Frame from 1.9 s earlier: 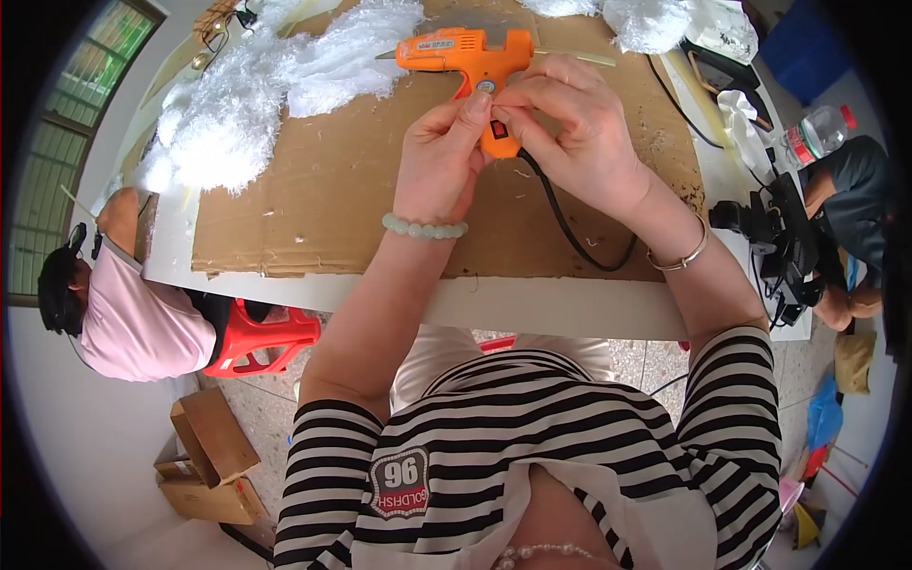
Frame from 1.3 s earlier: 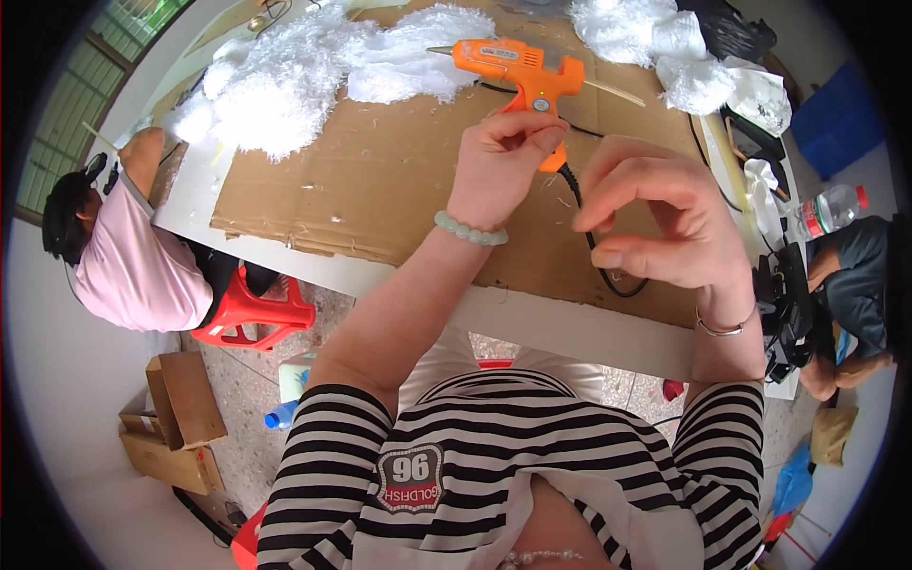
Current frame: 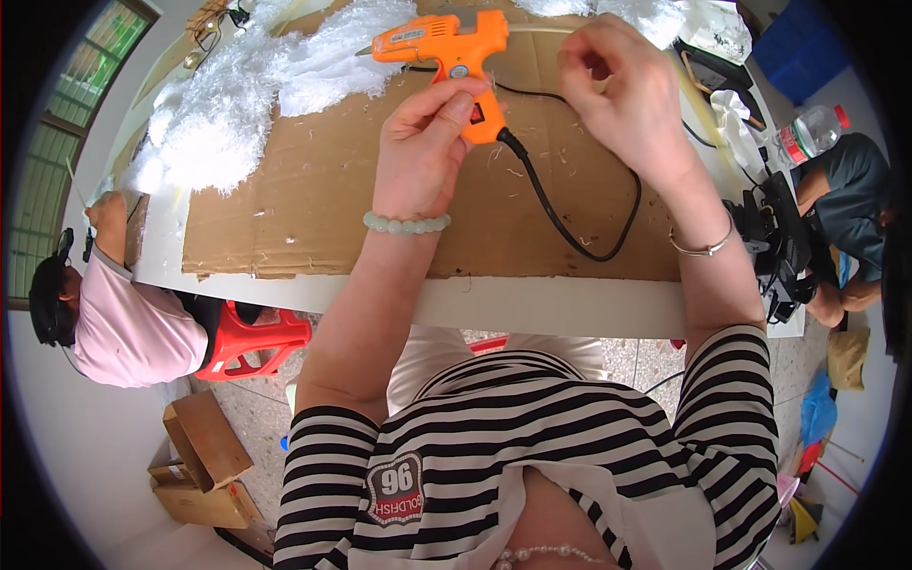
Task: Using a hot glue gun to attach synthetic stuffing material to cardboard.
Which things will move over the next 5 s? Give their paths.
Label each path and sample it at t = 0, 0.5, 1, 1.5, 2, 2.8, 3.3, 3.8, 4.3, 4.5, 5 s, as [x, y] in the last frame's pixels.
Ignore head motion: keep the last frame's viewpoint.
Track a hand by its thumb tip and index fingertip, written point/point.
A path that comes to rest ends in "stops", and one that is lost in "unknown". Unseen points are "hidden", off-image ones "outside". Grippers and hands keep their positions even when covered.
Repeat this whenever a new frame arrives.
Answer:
orange hot glue gun: [456, 53] [472, 51] [507, 55] [577, 34] [588, 39] [601, 38] [586, 67] [588, 56] [587, 52] [590, 51] [570, 77]
white furry fabric piece: hidden hidden hidden hidden [353, 36] outside [405, 157] [430, 145] [424, 169] [415, 166] [428, 169]
left hand: [464, 99]/[482, 81] [474, 105]/[463, 48] [468, 93]/[455, 58] [293, 44]/[294, 36] outside outside [389, 219]/[408, 173] [443, 155]/[444, 145] [442, 196]/[456, 169] [473, 227]/[498, 183] [427, 171]/[429, 152]
right hand: [566, 57]/[573, 56] [515, 100]/[500, 88] [524, 83]/[499, 79] [566, 60]/[550, 56] [569, 68]/[557, 51] [577, 46]/[572, 39] [565, 49]/[565, 40] [564, 53]/[558, 40] [561, 53]/[555, 40] [563, 57]/[555, 42] [554, 51]/[548, 40]

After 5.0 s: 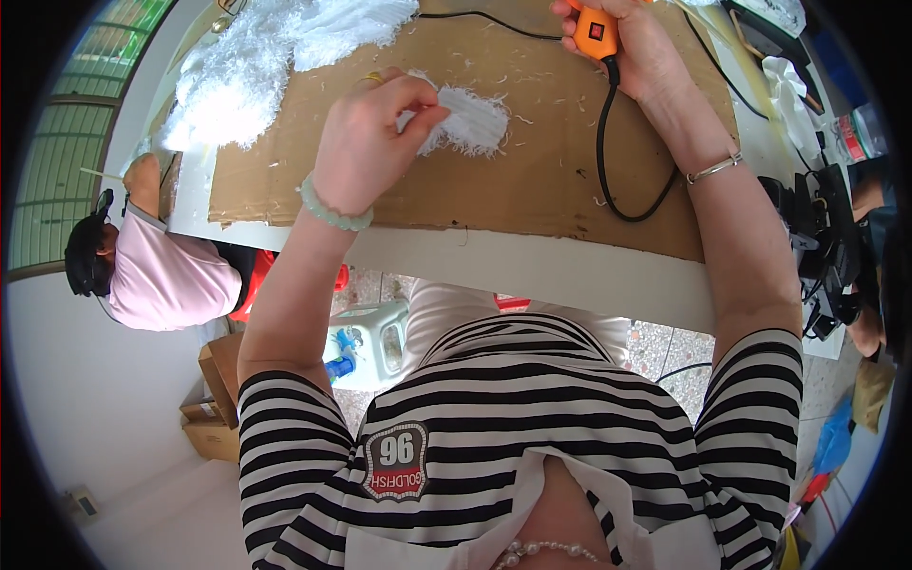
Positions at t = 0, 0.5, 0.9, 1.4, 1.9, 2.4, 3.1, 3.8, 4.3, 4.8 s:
orange hot glue gun: [597, 21] [588, 19] [514, 29] [506, 30] [508, 16] outside outside outside stops
white furry fabric piece: [449, 117] [436, 118] [432, 115] [448, 111] [421, 142] [403, 128] [411, 147] stops
left hand: [434, 117]/[436, 98] [399, 158]/[400, 113] [389, 179]/[408, 154] [386, 147]/[404, 125] [374, 202]/[383, 175] [457, 173]/[463, 139] outside [492, 13]/outside [494, 15]/outside [496, 13]/outside
right hand: outside outside [477, 56]/[463, 47] [494, 63]/[481, 54] [497, 54]/[479, 43] outside outside outside outside outside

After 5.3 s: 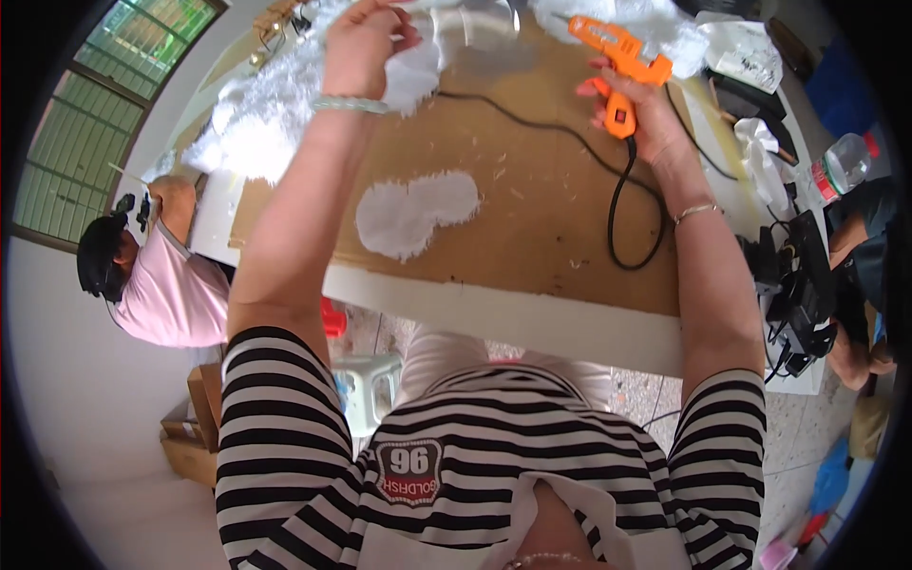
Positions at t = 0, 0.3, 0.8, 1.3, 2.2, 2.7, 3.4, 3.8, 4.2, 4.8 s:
orange hot glue gun: [624, 61] [630, 73] [628, 78] [626, 80] [499, 129] [466, 129] [465, 133] [474, 122] [583, 63] [604, 39]
clear plastic cutout: [463, 28] [413, 155] [397, 210] [426, 201] [434, 200] [428, 202] [423, 203] [412, 195] [383, 132] [427, 56]
left hand: [392, 22]/[411, 2] [344, 156]/[360, 138] [333, 191]/[349, 178] [373, 183]/[389, 176] [383, 187]/[392, 171] [385, 190]/[389, 170] [377, 199]/[371, 175] [364, 187]/[363, 181] [326, 108]/[344, 100] [375, 37]/[380, 35]
right hand: [603, 68]/[588, 63] [604, 70]/[595, 64] [605, 71]/[596, 66] [601, 72]/[593, 66] [467, 159]/[453, 144] [434, 151]/[434, 148] [440, 159]/[434, 155] [452, 133]/[438, 136] [559, 15]/[542, 15] [578, 2]/outside

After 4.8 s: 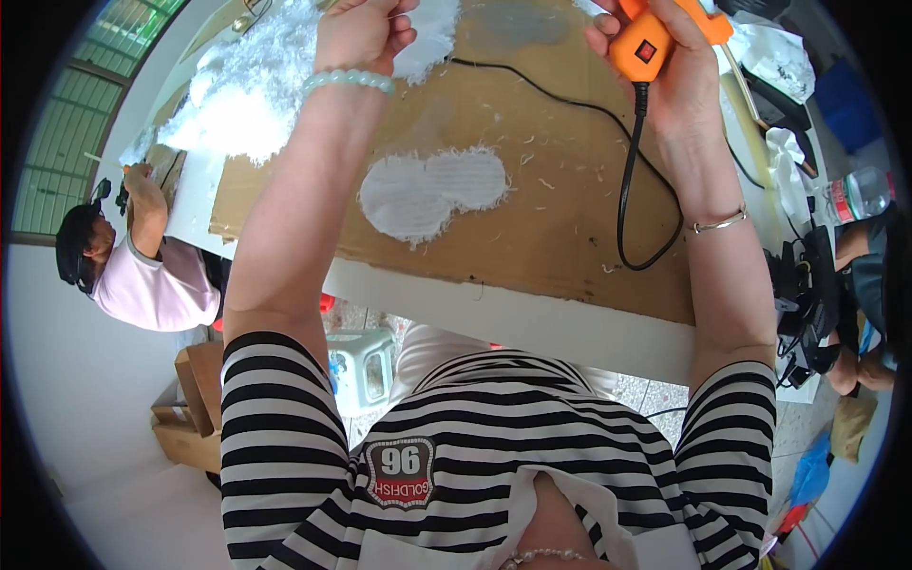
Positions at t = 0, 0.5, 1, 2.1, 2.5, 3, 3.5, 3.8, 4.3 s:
orange hot glue gun: [661, 26] [661, 22] [567, 71] [527, 88] [569, 84] [538, 102] [515, 97] [508, 92] [510, 91]
left hand: outside outside [401, 177]/[404, 142] [314, 135]/[323, 120] [373, 204]/[398, 181] [379, 215]/[404, 193] [384, 220]/[406, 197] [408, 250]/[414, 220] [440, 262]/[426, 218]
right hand: outside outside [536, 44]/[513, 38] [484, 101]/[482, 104] [539, 49]/[530, 52] [498, 78]/[487, 80] [480, 113]/[469, 109] stops

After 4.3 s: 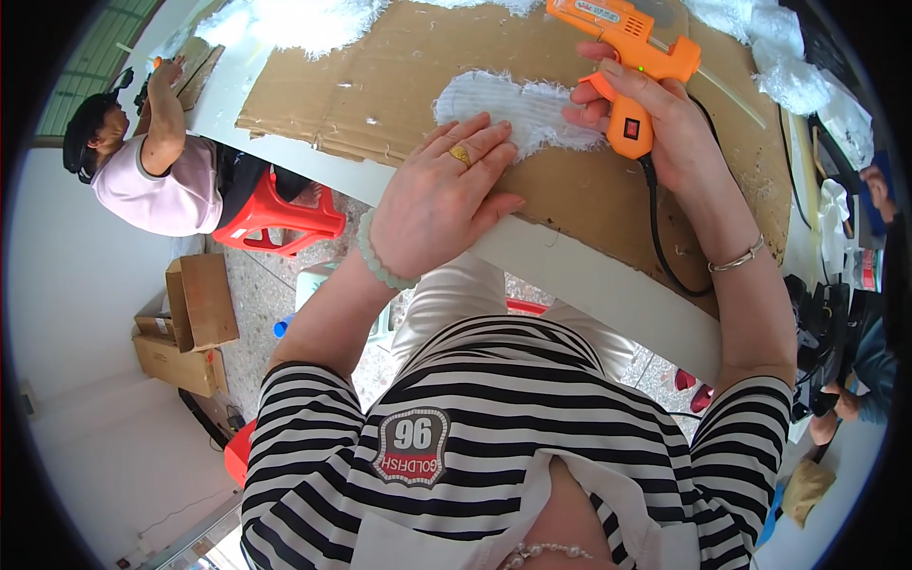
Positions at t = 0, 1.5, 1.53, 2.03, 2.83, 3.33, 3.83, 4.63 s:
orange hot glue gun: [631, 51] [635, 56] [634, 56] [632, 54] [633, 56] [652, 45] [677, 53] [652, 45]
left hand: [508, 198]/[507, 147] [486, 184]/[492, 151] [486, 183]/[493, 152] [495, 190]/[496, 162] [497, 188]/[501, 157] [492, 187]/[501, 153] stops
right hand: [606, 62]/[579, 52] [605, 62]/[579, 52] [605, 62]/[580, 52] [605, 62]/[576, 52] [604, 63]/[579, 53] [626, 50]/[596, 38] [647, 35]/[622, 20] [625, 58]/[598, 46]

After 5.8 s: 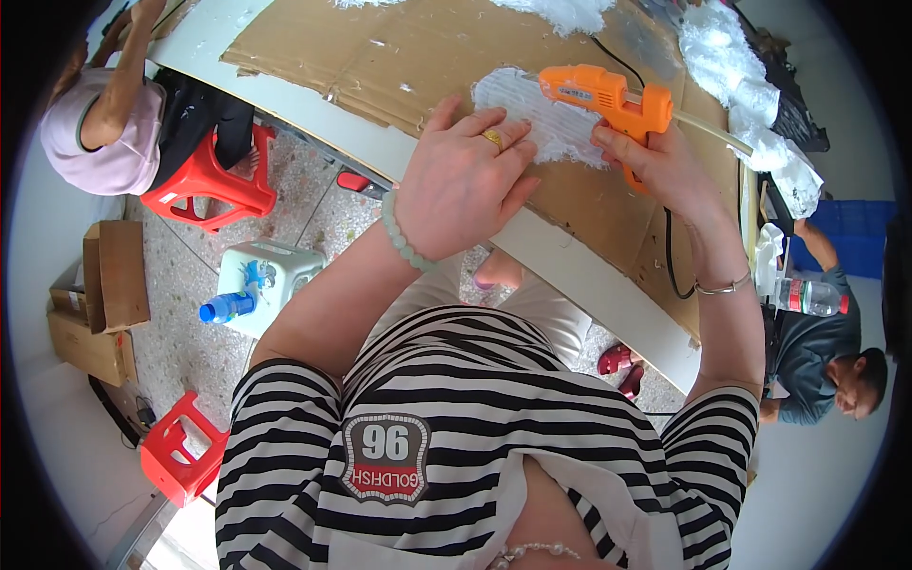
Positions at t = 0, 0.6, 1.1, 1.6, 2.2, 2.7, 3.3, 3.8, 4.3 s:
orange hot glue gun: [616, 103] [608, 99] [624, 108] [638, 121] [640, 128] [660, 142] [679, 163] [672, 161] [664, 152]
right hand: [596, 129]/[599, 126] [591, 126]/[594, 117] [609, 140]/[613, 131] [624, 153]/[628, 145] [625, 164]/[631, 142] [645, 176]/[647, 159] [663, 188]/[667, 161] [655, 189]/[662, 166] [647, 183]/[657, 161]

